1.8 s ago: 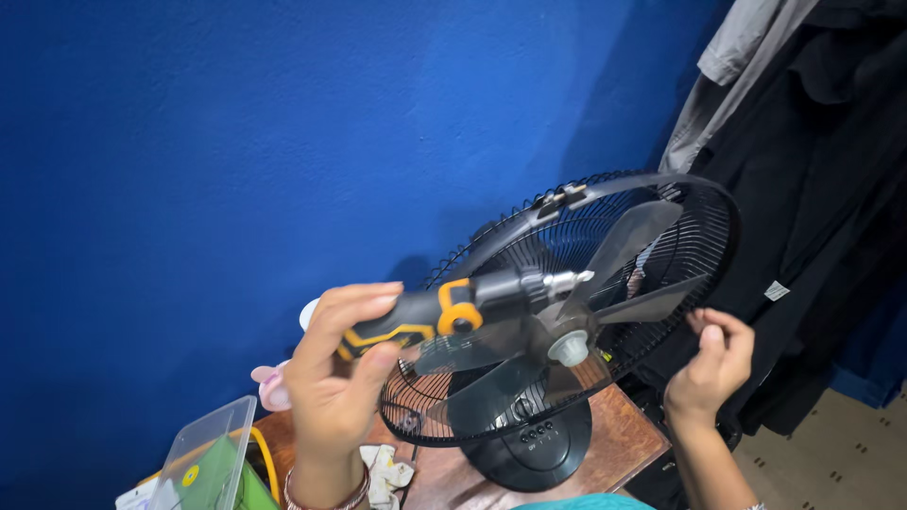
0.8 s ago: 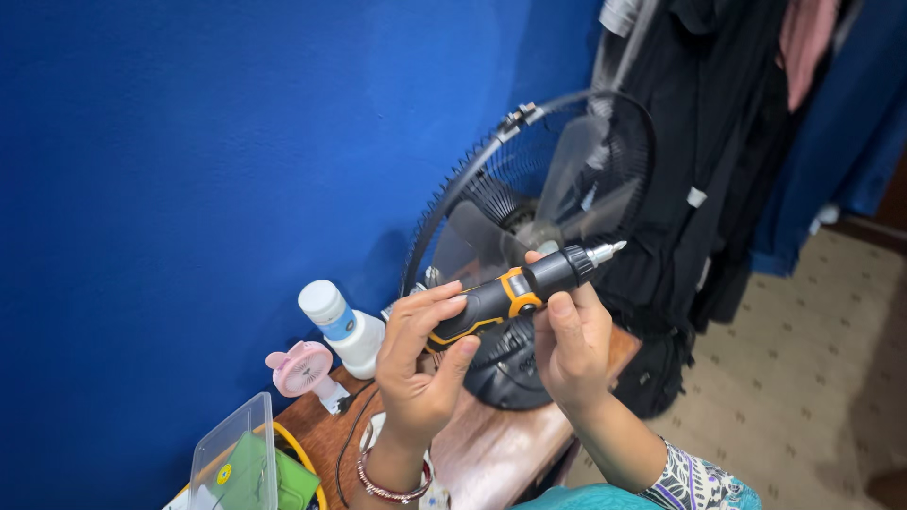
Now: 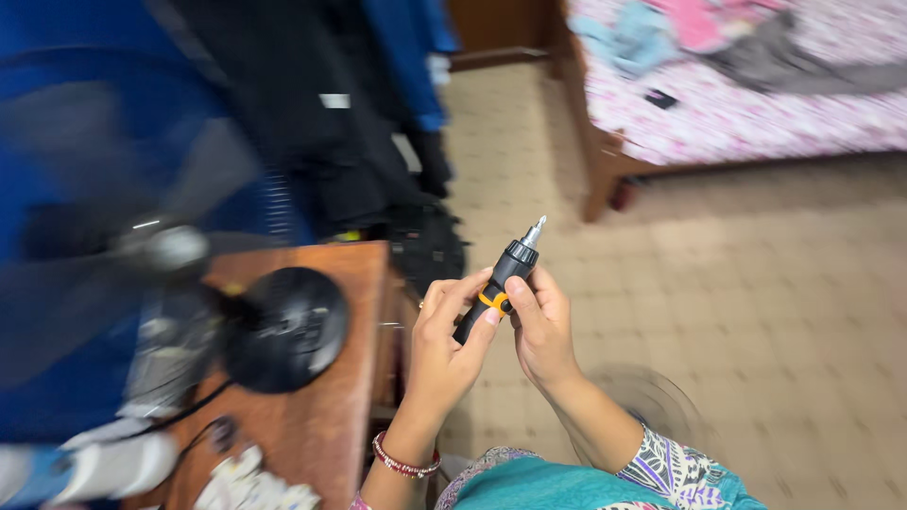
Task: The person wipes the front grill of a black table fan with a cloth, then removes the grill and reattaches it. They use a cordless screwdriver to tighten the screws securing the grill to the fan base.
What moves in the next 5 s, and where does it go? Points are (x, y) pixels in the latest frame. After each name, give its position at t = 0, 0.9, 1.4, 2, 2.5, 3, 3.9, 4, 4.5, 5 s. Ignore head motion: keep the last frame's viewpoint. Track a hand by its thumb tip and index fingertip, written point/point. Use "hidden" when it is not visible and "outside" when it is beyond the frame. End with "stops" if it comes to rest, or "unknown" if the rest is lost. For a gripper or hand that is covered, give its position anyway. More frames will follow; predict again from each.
black and orange screwdriver: (499, 290) (688, 407) (665, 445) (652, 432) (663, 391) (642, 332) (461, 271) (442, 273) (382, 263) (363, 251)
black wire front fan grill: (645, 408) (645, 408) (645, 408) (636, 374) (612, 376) (592, 332) (435, 245) (383, 255) (278, 257) (258, 244)
left hand: (493, 316)/(489, 272) (664, 407)/(670, 399) (648, 428)/(648, 427) (623, 424)/(633, 418) (633, 384)/(639, 382) (586, 300)/(563, 321) (383, 407)/(394, 408) (329, 455)/(343, 443) (210, 490)/(179, 496) (221, 464)/(164, 481)
right hand: (517, 282)/(501, 272) (678, 384)/(681, 390) (657, 425)/(658, 427) (646, 413)/(646, 416) (651, 377)/(651, 380) (627, 327)/(635, 321) (458, 257)/(435, 260) (434, 252)/(413, 260) (367, 243)/(367, 249) (350, 228)/(339, 235)

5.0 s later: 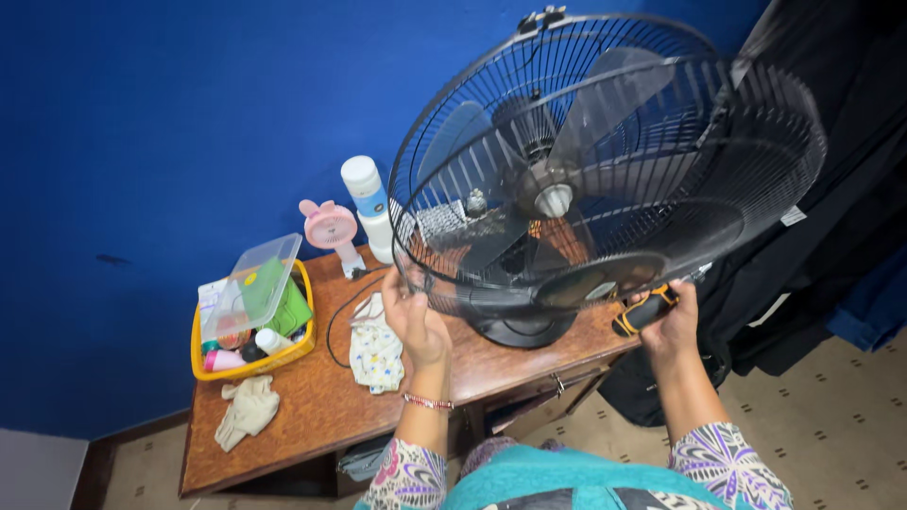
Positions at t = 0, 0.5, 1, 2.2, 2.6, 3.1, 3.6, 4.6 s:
black and orange screwdriver: (655, 305) (660, 290) (673, 297) (661, 296) (653, 296) (650, 297) (656, 314) (679, 300)
black wire front fan grill: (602, 205) (597, 193) (638, 187) (584, 188) (578, 193) (597, 241) (612, 365) (612, 350)
left hand: (420, 295)/(398, 262) (436, 291)/(420, 270) (440, 281)/(441, 271) (441, 291)/(430, 275) (435, 300)/(442, 299) (440, 303)/(444, 283) (450, 326)/(457, 308) (439, 330)/(467, 318)
right hand: (674, 280)/(658, 271) (674, 267)/(660, 270) (689, 274)/(674, 262) (670, 275)/(660, 269) (665, 272)/(657, 274) (661, 270)/(653, 271) (661, 292)/(648, 286) (684, 296)/(669, 273)

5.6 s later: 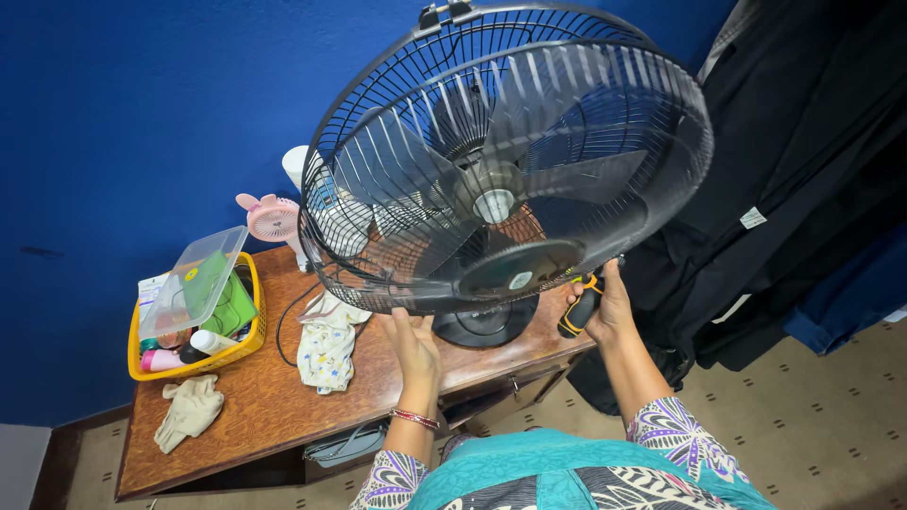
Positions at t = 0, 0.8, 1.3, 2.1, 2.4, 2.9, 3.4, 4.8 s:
left hand: (398, 308)/(376, 287) (390, 305)/(371, 284) (393, 308)/(379, 289) (392, 302)/(380, 286) (391, 298)/(384, 284) (390, 291)/(367, 284) (402, 275)/(326, 251) (510, 134)/(415, 12)

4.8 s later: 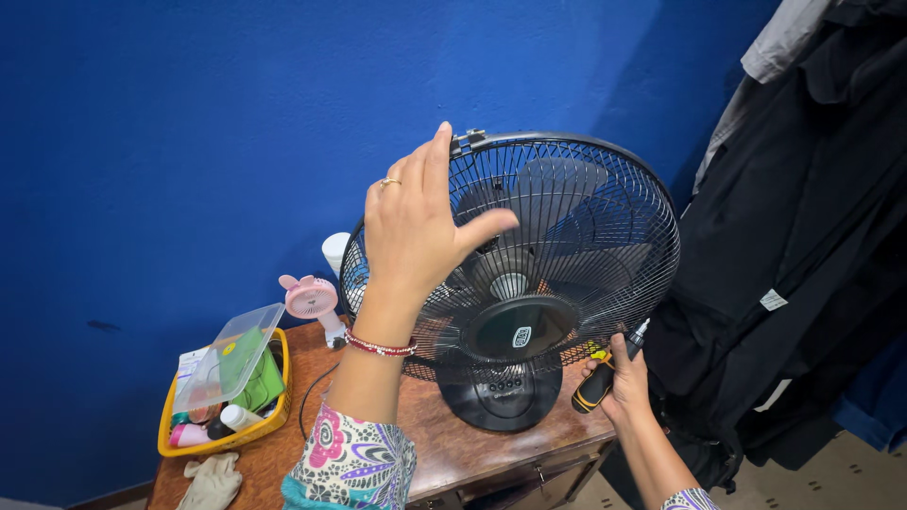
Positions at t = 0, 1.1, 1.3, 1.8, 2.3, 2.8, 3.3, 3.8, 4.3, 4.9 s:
black and orange screwdriver: (607, 371) (608, 376) (610, 379) (648, 332) (516, 222) (521, 84) (476, 110) (498, 148) (493, 152) (482, 164)
black wire front fan grill: (516, 269) (518, 273) (516, 273) (510, 274) (484, 285) (486, 272) (511, 264) (519, 262) (521, 263) (533, 274)
left hand: (511, 216)/(439, 133) (516, 218)/(447, 137) (515, 218)/(442, 137) (520, 218)/(441, 139) (508, 220)/(440, 156) (510, 214)/(400, 125) (514, 205)/(416, 131) (512, 194)/(417, 139) (510, 201)/(419, 146) (473, 194)/(428, 146)
right hand: (616, 335)/(617, 338) (623, 340)/(618, 344) (632, 343)/(626, 350) (650, 332)/(652, 293) (513, 212)/(506, 169) (536, 61)/(536, 55) (470, 98)/(481, 84) (506, 220)/(549, 110) (496, 367)/(523, 316) (491, 362)/(521, 310)

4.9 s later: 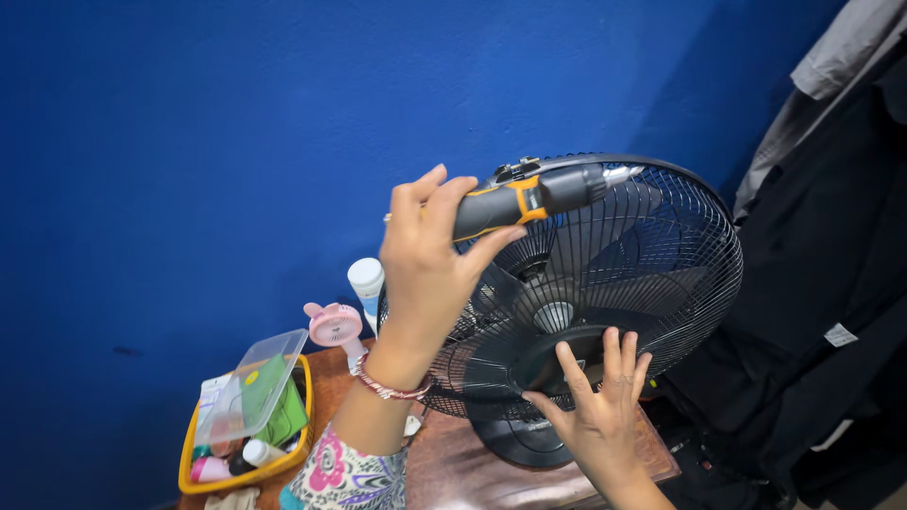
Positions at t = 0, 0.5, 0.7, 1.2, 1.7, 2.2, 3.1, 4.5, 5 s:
black and orange screwdriver: (527, 200) (429, 196) (420, 201) (413, 201) (419, 198) (423, 192) stops
left hand: (517, 232)/(468, 183) (413, 228)/(383, 184) (404, 231)/(377, 191) (397, 231)/(369, 193) (398, 223)/(375, 189) (400, 216)/(379, 181) (392, 214)/(373, 183) (363, 213)/(357, 180) (362, 196)/(369, 181)

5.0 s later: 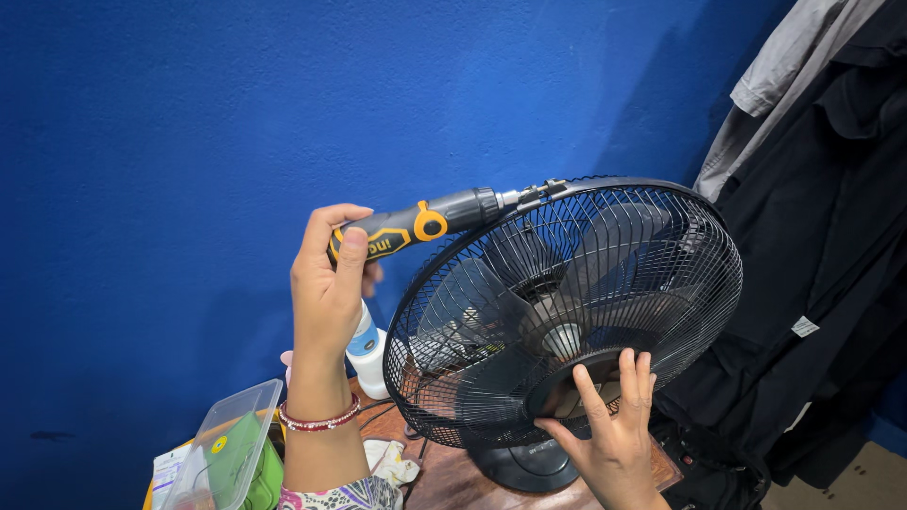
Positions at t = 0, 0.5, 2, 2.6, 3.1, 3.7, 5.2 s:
left hand: (362, 233)/(367, 216) (352, 236)/(373, 218) (350, 225)/(354, 207) (319, 225)/(330, 197) (348, 221)/(359, 208) (322, 218)/(358, 210) (328, 219)/(338, 218)

